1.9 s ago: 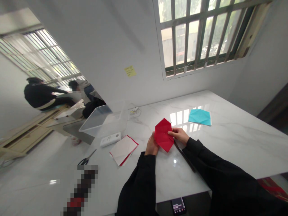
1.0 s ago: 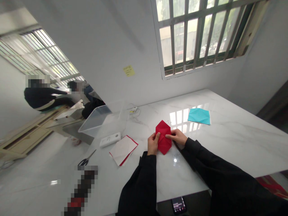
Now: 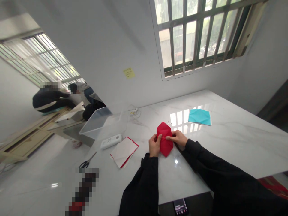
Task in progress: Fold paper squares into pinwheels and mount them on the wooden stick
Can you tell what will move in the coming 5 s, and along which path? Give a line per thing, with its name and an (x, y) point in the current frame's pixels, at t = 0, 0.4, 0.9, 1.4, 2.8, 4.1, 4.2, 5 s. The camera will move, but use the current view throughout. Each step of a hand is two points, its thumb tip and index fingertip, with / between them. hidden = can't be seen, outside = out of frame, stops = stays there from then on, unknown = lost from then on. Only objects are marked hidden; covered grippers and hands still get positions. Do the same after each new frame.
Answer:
red folded paper square: (165, 139) (165, 139) (166, 140) (166, 141) (166, 144) (164, 144) (166, 144) (168, 144)
left hand: (162, 135)/(162, 137) (162, 135)/(163, 138) (159, 134)/(159, 136) (158, 134)/(157, 134) (164, 138)/(162, 134) (163, 138)/(161, 133) (163, 139)/(162, 133) (166, 139)/(165, 133)
right hand: (166, 138)/(167, 139) (166, 138)/(167, 140) (166, 139)/(166, 140) (166, 141)/(167, 141) (166, 140)/(166, 141) (168, 134)/(167, 133) (168, 133)/(167, 134) (169, 132)/(169, 135)

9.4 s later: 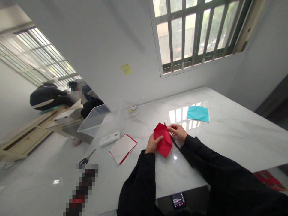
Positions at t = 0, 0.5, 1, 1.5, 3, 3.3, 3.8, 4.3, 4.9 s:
left hand: (163, 136)/(161, 132) (163, 135)/(161, 132) (163, 136)/(161, 132) (163, 135)/(161, 132) (158, 132)/(160, 129) (162, 135)/(160, 129) (162, 134)/(159, 129) (160, 133)/(159, 128) (163, 136)/(160, 129)

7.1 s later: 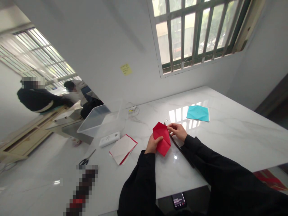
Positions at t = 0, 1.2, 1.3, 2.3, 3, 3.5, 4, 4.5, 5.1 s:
red folded paper square: (162, 139) (163, 141) (162, 141) (164, 142) (165, 143) (168, 137) (169, 144) stops
left hand: (163, 136)/(161, 132) (156, 130)/(160, 128) (153, 129)/(160, 129) (155, 130)/(159, 133) (162, 134)/(159, 128) (159, 131)/(161, 133) (162, 135)/(162, 135) stops
right hand: (167, 127)/(167, 128) (167, 129)/(168, 128) (167, 130)/(168, 128) (164, 136)/(163, 135) (164, 136)/(163, 135) (166, 130)/(167, 130) (164, 139)/(165, 139) stops

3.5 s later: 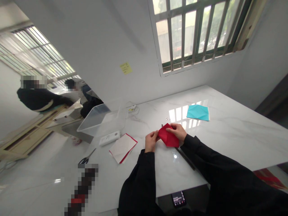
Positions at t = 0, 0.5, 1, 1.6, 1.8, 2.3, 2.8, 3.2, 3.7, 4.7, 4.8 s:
red folded paper square: (168, 136) (169, 143) (169, 144) (169, 145) (169, 145) (168, 144) (167, 136) (168, 134) (169, 129) stops
left hand: (159, 131)/(160, 132) (162, 134)/(162, 134) (163, 135)/(162, 136) (163, 134)/(161, 136) (163, 134)/(160, 137) (157, 129)/(159, 134) (163, 134)/(161, 132) (160, 131)/(158, 127) (166, 136)/(165, 135) stops
right hand: (166, 129)/(167, 129) (164, 138)/(165, 138) (164, 139)/(166, 139) (164, 140)/(166, 140) (164, 140)/(166, 140) (163, 140)/(165, 139) (167, 128)/(168, 127) (167, 128)/(167, 127) (168, 126)/(169, 125) stops

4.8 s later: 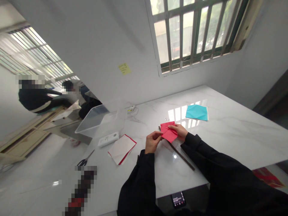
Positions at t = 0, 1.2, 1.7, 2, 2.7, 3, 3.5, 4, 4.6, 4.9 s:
red folded paper square: (169, 131) (165, 132) (158, 129) (157, 129) stops
left hand: (164, 136)/(163, 134) (166, 136)/(165, 132) (159, 132)/(158, 130) (158, 131)/(157, 130) (157, 131)/(155, 130) (156, 131)/(154, 130) (156, 130)/(156, 129) (156, 131)/(155, 129) (156, 131)/(144, 125) (156, 131)/(146, 126)
right hand: (168, 126)/(167, 126) (165, 130)/(165, 130) (164, 131)/(167, 134) (164, 131)/(164, 134) (163, 132)/(164, 135) (164, 134)/(164, 131) (163, 134)/(164, 133) (163, 133)/(164, 134) (163, 131)/(163, 129) (163, 132)/(164, 134)

